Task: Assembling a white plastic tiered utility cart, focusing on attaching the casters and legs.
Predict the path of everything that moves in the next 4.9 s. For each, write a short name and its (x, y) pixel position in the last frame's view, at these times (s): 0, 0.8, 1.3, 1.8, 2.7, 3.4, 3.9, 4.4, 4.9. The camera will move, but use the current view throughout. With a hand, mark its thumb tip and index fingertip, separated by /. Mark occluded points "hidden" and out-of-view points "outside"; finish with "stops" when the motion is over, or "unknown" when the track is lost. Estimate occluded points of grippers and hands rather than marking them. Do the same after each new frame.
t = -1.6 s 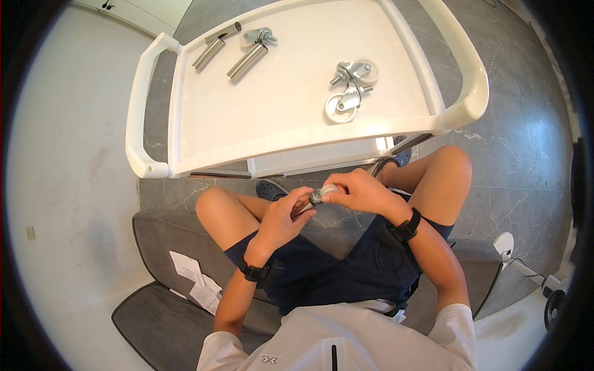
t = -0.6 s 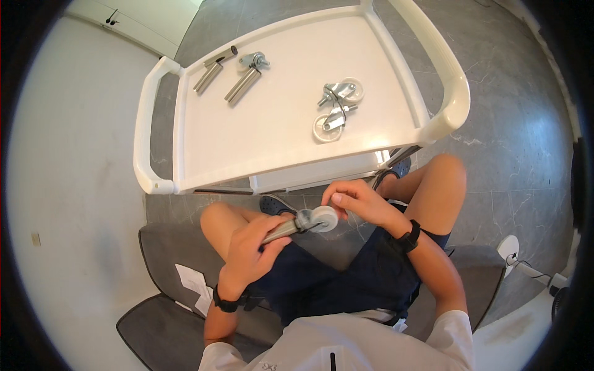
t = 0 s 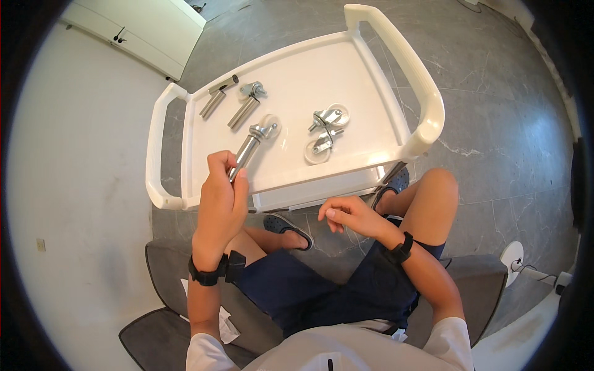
metal leg with white caster attached: (254, 141) (291, 119) (294, 104) stops
short metal leg tube: (243, 113) (243, 113) (244, 110) (244, 141) (293, 254) (299, 262) (297, 265) (297, 260) (301, 256)
white swivel caster: (320, 147) (320, 147) (320, 147) (317, 148) (343, 255) (349, 260) (345, 268) (347, 263) (350, 262)
left hand: (239, 171)/(232, 158) (270, 143)/(269, 126) (244, 144)/(243, 122) (238, 156)/(232, 145) (283, 263)/(282, 246) (292, 267)/(296, 253) (287, 268)/(295, 256) (286, 269)/(288, 248) (287, 263)/(287, 243)
right hand: (326, 211)/(321, 222) (325, 212)/(322, 221) (324, 231)/(324, 223) (322, 154)/(324, 137) (333, 267)/(334, 237) (335, 278)/(339, 251) (332, 280)/(333, 257) (335, 276)/(335, 253) (335, 273)/(337, 251)

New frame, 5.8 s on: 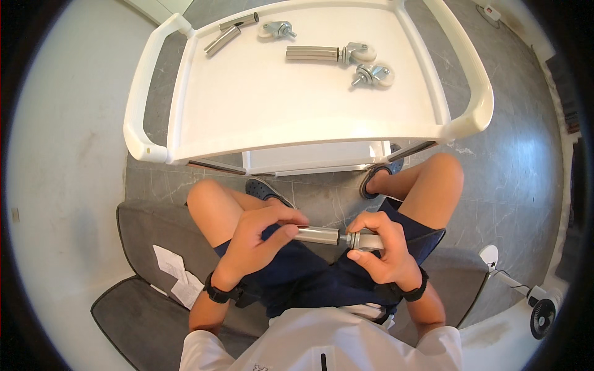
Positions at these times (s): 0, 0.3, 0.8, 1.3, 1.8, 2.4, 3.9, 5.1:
short metal leg tube: (313, 235) (313, 232) (313, 232) (311, 232) (308, 233) (311, 233) (305, 226) (298, 103)
white swivel caster: (366, 241) (367, 239) (364, 239) (362, 240) (358, 241) (360, 241) (353, 233) (335, 117)
left hand: (296, 239)/(299, 213) (298, 243)/(302, 214) (297, 238)/(304, 213) (296, 240)/(300, 215) (299, 240)/(300, 219) (300, 247)/(301, 215) (289, 226)/(288, 207) (241, 79)/(242, 65)
right hand: (347, 252)/(353, 228) (348, 251)/(354, 227) (346, 252)/(353, 227) (343, 251)/(349, 226) (340, 253)/(347, 229) (343, 253)/(349, 228) (335, 247)/(341, 218) (342, 131)/(330, 106)

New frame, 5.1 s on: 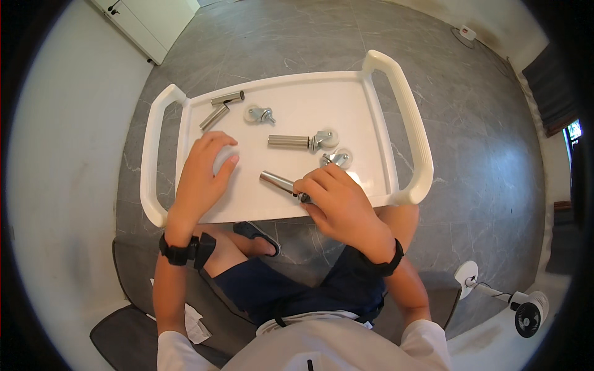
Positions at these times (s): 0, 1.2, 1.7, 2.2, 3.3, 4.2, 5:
short metal leg tube: (278, 183) (282, 160) stops
white swivel caster: (305, 197) hidden hidden (318, 174) stops
short metal leg tube: (214, 117) (235, 222) (260, 262) (292, 278) (289, 278) (290, 281) (283, 282)
white swivel caster: (259, 115) (251, 110) (295, 198) (309, 263) (322, 275) (325, 284) (328, 284)
left hand: (234, 160)/(234, 147) (235, 233)/(230, 207) (260, 273)/(255, 251) (291, 288)/(292, 269) (277, 277)/(289, 270) (286, 284)/(292, 274) (286, 286)/(283, 269)
right hand: (311, 204)/(302, 189) (268, 111)/(250, 100) (285, 216)/(290, 157) (307, 272)/(315, 241) (314, 280)/(320, 263) (313, 285)/(324, 274) (312, 283)/(331, 274)

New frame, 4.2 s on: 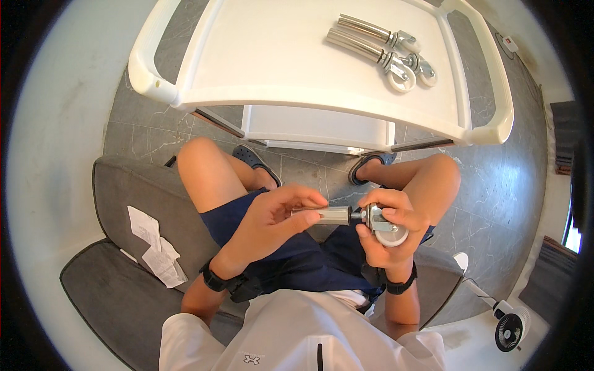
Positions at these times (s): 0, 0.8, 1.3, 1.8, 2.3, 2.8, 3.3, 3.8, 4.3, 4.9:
left hand: (315, 220)/(324, 208) (319, 222)/(322, 196) (313, 209)/(322, 197) (312, 217)/(317, 194) (313, 220)/(315, 194) (309, 210)/(309, 218) (315, 224)/(312, 201) (306, 216)/(310, 196) (312, 216)/(317, 194) (309, 231)/(317, 201)

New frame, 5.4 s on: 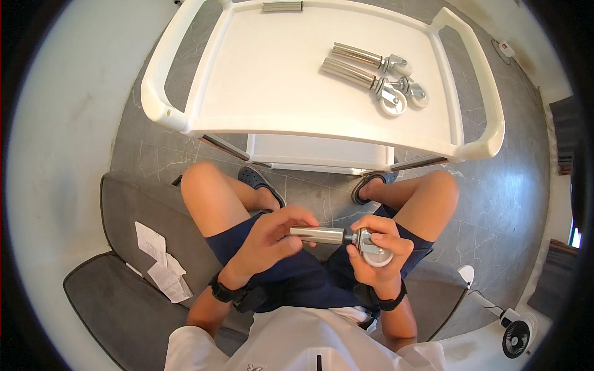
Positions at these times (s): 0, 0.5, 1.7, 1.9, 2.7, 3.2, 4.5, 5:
left hand: (305, 247)/(313, 224) (311, 248)/(313, 220) (306, 244)/(309, 224) (305, 243)/(310, 223) (306, 242)/(314, 220) (305, 233)/(313, 213) stops

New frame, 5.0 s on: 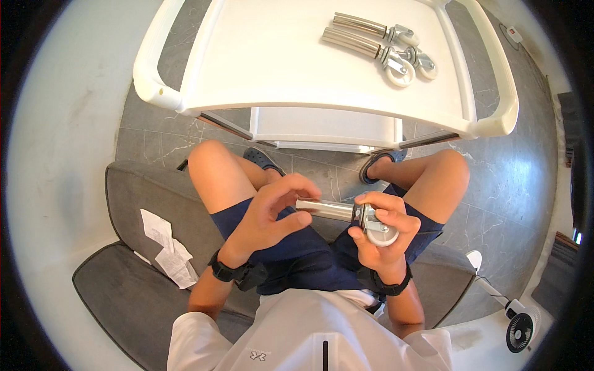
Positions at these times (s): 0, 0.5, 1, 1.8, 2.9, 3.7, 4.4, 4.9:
short metal leg tube: (325, 209) (326, 206) (326, 205) (326, 199) (334, 68) (340, 68) stops
white swivel caster: (378, 225) (376, 223) (378, 221) (377, 205) (385, 85) (393, 87) stops
white swivel caster: (423, 63) (423, 63) (423, 63) (423, 63) (423, 63) (434, 67) outside outside
left hand: (311, 216)/(319, 196) (310, 209)/(319, 196) (314, 213)/(317, 196) (312, 213)/(306, 201) (333, 209)/(338, 200) (363, 195)/(368, 190) (373, 195)/(374, 193) (364, 184)/(367, 179)
right hand: (342, 231)/(379, 211) (342, 230)/(378, 210) (343, 227)/(382, 206) (346, 219)/(376, 184) (372, 89)/(382, 62) (438, 77)/(434, 58) outside outside

